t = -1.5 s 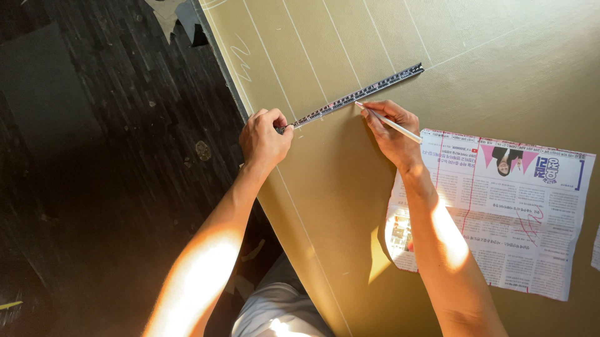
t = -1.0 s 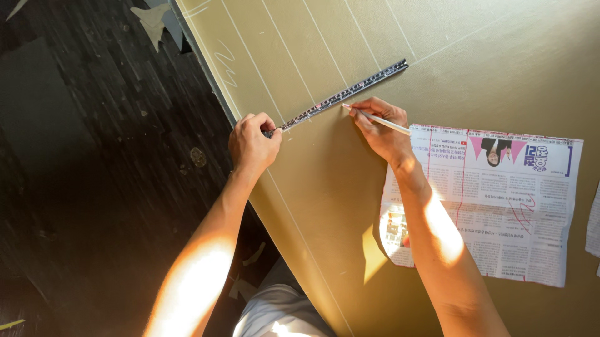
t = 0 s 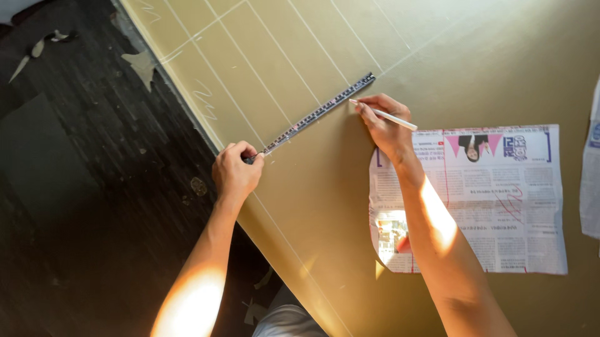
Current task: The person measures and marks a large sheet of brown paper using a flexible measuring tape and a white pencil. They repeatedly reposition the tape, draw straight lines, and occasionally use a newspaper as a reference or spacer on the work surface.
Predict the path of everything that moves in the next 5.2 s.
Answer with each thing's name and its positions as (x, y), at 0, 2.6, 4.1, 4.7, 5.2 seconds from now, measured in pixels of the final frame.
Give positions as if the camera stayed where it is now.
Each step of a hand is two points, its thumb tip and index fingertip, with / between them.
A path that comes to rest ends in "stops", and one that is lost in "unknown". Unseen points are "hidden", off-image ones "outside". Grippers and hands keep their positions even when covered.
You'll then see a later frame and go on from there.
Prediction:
black tape measure: (311, 118) (312, 123) (400, 169) (448, 298) (444, 300)
white pencil: (384, 115) (408, 102) outside outside outside
left hand: (262, 156)/(252, 158) (289, 141)/(281, 141) (325, 239)/(316, 235) (390, 331)/(380, 332) (386, 333)/(376, 336)
right hand: (362, 107)/(358, 103) (390, 99)/(389, 97) outside outside/(467, 325) (442, 333)/(442, 320)

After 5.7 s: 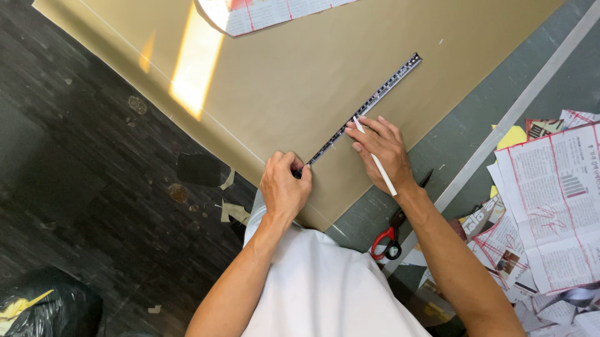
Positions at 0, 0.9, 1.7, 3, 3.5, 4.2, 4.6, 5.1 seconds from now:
black tape measure: (358, 115) (351, 114) (349, 119) (353, 120) (355, 121) (358, 119) (355, 124) (360, 134)
white pencil: (375, 157) (460, 71) (459, 65) (430, 103) (431, 103) (409, 130) (399, 135) (405, 140)
left hand: (308, 167)/(298, 171) (307, 167)/(298, 172) (306, 171)/(297, 175) (309, 173)/(299, 176) (309, 173)/(300, 176) (310, 172)/(301, 174) (311, 175)/(302, 178) (316, 180)/(307, 183)
right hand: (355, 143)/(348, 128) (426, 63)/(424, 59) (425, 63)/(422, 61) (397, 98)/(395, 92) (396, 97)/(395, 94) (376, 126)/(375, 120) (370, 133)/(367, 125) (377, 138)/(377, 134)

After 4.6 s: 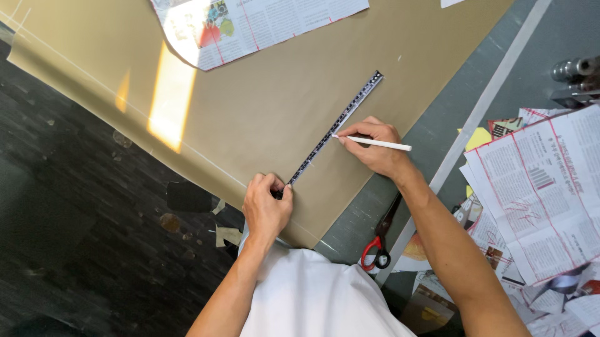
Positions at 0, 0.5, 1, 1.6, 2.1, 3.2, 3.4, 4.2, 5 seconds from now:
black tape measure: (329, 134) (336, 142) (336, 137) (328, 144) (294, 97) (322, 94) (307, 61) (309, 85) (304, 106)
white pencil: (372, 142) (379, 146) (394, 138) (408, 129) (393, 115) (403, 105) (332, 144) (387, 137) (387, 145)
newspaper pattern with a woman's portrait: (251, 24) (251, 24) (251, 24) (251, 24) (251, 24) (268, 90) (284, 129) (292, 121) (292, 121)
left hand: (289, 187)/(280, 191) (296, 192)/(286, 196) (299, 189)/(289, 192) (292, 192)/(283, 196) (258, 151)/(252, 155) (282, 144)/(278, 149) (260, 120)/(253, 125) (247, 116)/(240, 114) (242, 102)/(236, 96)
right hand: (344, 142)/(340, 134) (351, 146)/(350, 142) (362, 133)/(357, 126) (404, 103)/(398, 89) (393, 104)/(397, 87) (405, 91)/(411, 72) (328, 129)/(335, 111) (379, 120)/(394, 106) (378, 127)/(390, 117)

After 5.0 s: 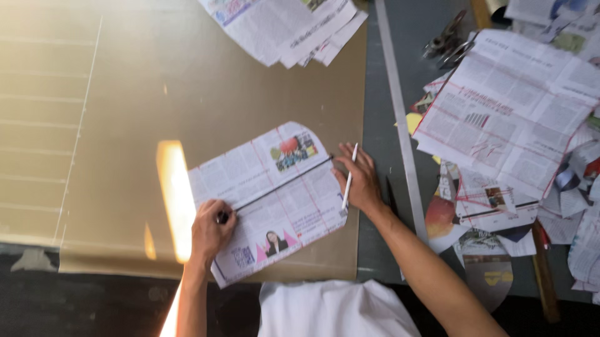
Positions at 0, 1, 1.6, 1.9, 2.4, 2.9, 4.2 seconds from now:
black tape measure: (277, 187) (277, 182) (269, 177) (268, 177) (270, 176) (270, 176) (279, 190)

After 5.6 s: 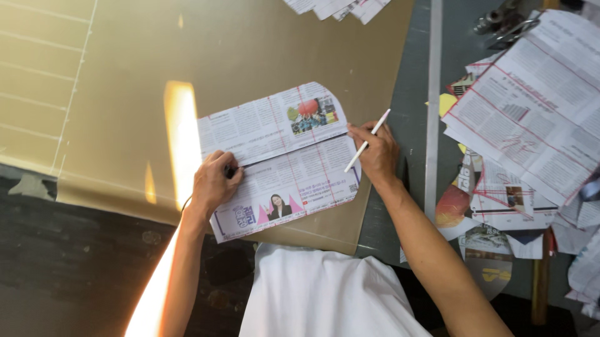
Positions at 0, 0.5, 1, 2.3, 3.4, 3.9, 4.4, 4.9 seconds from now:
black tape measure: (289, 153) (317, 144) (251, 109) (100, 47) (106, 51) (100, 52) (103, 50) (106, 51)
white pencil: (367, 140) (365, 145) (373, 151) (216, 65) (138, 21) (119, 8) (119, 8) (124, 10)
left hand: (240, 171)/(233, 169) (303, 151)/(299, 146) (238, 124)/(235, 127) (101, 69)/(96, 70) (104, 76)/(93, 78) (104, 76)/(95, 78) stops
right hand: (349, 137)/(349, 128) (347, 136)/(347, 127) (360, 138)/(362, 125) (198, 63)/(191, 53) (112, 21)/(116, 21) (98, 16)/(99, 14) (104, 17)/(100, 17) (106, 16)/(104, 17)

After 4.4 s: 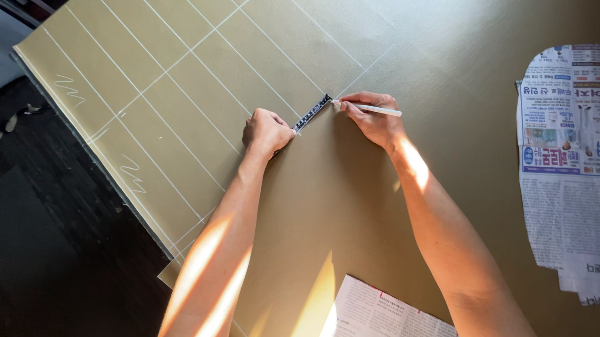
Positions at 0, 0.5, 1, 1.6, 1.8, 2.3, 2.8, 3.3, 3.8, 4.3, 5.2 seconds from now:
black tape measure: (309, 114) (312, 118) (318, 119) (275, 109) (294, 112) (513, 300) (518, 293) (512, 294) (508, 306) (514, 300) (514, 301)
white pencil: (367, 108) (369, 110) (379, 112) outside outside outside outside outside (568, 307) (577, 309) (573, 304)
newspaper pattern with a woman's portrait: (389, 314) (389, 314) (389, 314) (389, 314) (389, 314) outside outside stops
left hand: (292, 136)/(286, 133) (292, 135)/(287, 132) (290, 134)/(289, 132) (273, 119)/(263, 116) (293, 119)/(284, 120) (490, 310)/(481, 307) (496, 306)/(490, 305) (492, 308)/(488, 306) (494, 319)/(485, 318) (496, 315)/(490, 315) (498, 317)/(491, 318)
right hand: (347, 103)/(342, 99) (348, 103)/(344, 100) (350, 104)/(347, 102) outside outside outside outside outside/(589, 319) (564, 297)/(552, 277) (562, 297)/(555, 284) (551, 296)/(545, 289)

